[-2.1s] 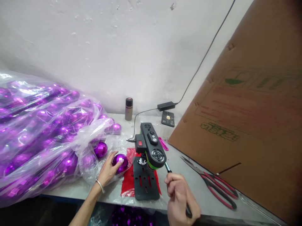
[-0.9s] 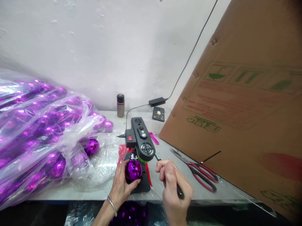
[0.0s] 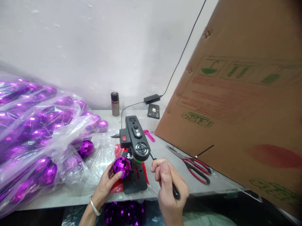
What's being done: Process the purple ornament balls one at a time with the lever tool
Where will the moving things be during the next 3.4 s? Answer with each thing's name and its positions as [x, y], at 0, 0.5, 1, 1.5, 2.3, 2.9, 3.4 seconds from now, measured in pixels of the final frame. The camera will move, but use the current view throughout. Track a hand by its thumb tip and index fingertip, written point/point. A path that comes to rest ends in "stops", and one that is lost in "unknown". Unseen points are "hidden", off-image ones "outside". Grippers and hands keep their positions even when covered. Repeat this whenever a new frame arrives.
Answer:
purple faceted ornament ball: [122, 168] [131, 169] [135, 171] [136, 172] [136, 171] [136, 170] [136, 168]
left hand: [122, 169]/[121, 160] [133, 174]/[125, 159] [139, 178]/[130, 160] [140, 179]/[132, 161] [139, 179]/[132, 161] [139, 178]/[132, 160] [139, 176]/[132, 159]
right hand: [164, 162]/[157, 185] [165, 159]/[157, 183] [164, 164]/[156, 186] [165, 172]/[154, 189] [164, 174]/[153, 190] [162, 176]/[154, 189] [163, 173]/[152, 185]

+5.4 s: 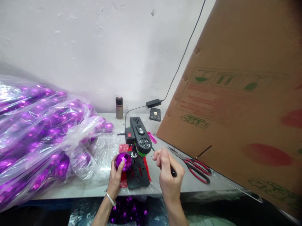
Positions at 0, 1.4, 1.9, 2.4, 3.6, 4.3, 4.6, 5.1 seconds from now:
purple faceted ornament ball: [123, 162] [138, 168] [138, 168] [138, 168] [131, 210] hidden hidden hidden
purple faceted ornament ball: hidden hidden hidden hidden hidden hidden [105, 148] [111, 154]
left hand: [122, 159]/[119, 156] [142, 177]/[134, 160] [142, 176]/[134, 160] [142, 175]/[134, 159] [130, 204]/[132, 193] unknown
right hand: [163, 149]/[159, 170] [162, 165]/[155, 177] [163, 165]/[154, 178] [164, 166]/[154, 178] [163, 163]/[156, 179] [163, 167]/[156, 180] [162, 165]/[155, 179] [163, 161]/[156, 177]

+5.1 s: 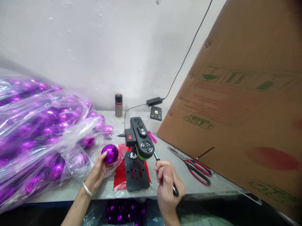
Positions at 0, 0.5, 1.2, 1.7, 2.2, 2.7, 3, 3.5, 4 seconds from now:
purple faceted ornament ball: [110, 154] [127, 167] [138, 169] [137, 170] [138, 171] [138, 171] [138, 171] [139, 169] [140, 167]
left hand: [110, 151]/[111, 149] [127, 165]/[124, 161] [140, 175]/[134, 158] [141, 177]/[134, 160] [141, 178]/[135, 160] [141, 178]/[135, 160] [141, 177]/[135, 159] [142, 176]/[136, 159] [142, 175]/[137, 158]
right hand: [167, 166]/[159, 183] [169, 155]/[164, 178] [169, 159]/[163, 179] [166, 170]/[159, 184] [168, 171]/[158, 184] [169, 171]/[158, 185] [169, 170]/[158, 185] [167, 170]/[158, 183] [165, 175]/[154, 184]

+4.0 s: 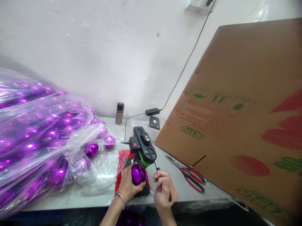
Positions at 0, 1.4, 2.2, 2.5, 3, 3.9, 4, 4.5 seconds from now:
purple faceted ornament ball: [109, 143] [109, 152] [131, 175] [132, 176] [137, 177] stops
left hand: [141, 182]/[136, 165] [107, 146]/[105, 144] [133, 177]/[121, 166] [135, 180]/[123, 167] [140, 184]/[131, 167] stops
right hand: [166, 177]/[156, 188] [169, 169]/[160, 185] [169, 166]/[163, 183] [171, 161]/[165, 180] [169, 164]/[163, 182] [167, 174]/[159, 186] stops

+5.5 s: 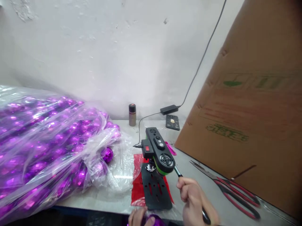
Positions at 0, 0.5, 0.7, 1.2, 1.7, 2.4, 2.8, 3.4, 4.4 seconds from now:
purple faceted ornament ball: [107, 155] [113, 154] [115, 154] [131, 183] [151, 184] [156, 185] [157, 185] stops
right hand: [189, 184]/[183, 203] [188, 186]/[181, 205] [190, 184]/[183, 205] [191, 182]/[183, 202] [192, 171]/[186, 195] [190, 177]/[184, 196] [190, 190]/[183, 207] [192, 192]/[181, 208] [189, 191]/[179, 204]

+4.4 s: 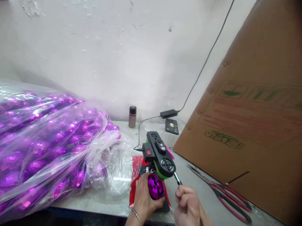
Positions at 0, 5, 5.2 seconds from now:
left hand: [161, 198]/[153, 176] [131, 179]/[134, 176] [136, 178]/[134, 172]
right hand: [189, 196]/[179, 209] [186, 209]/[193, 192] [190, 191]/[179, 182]

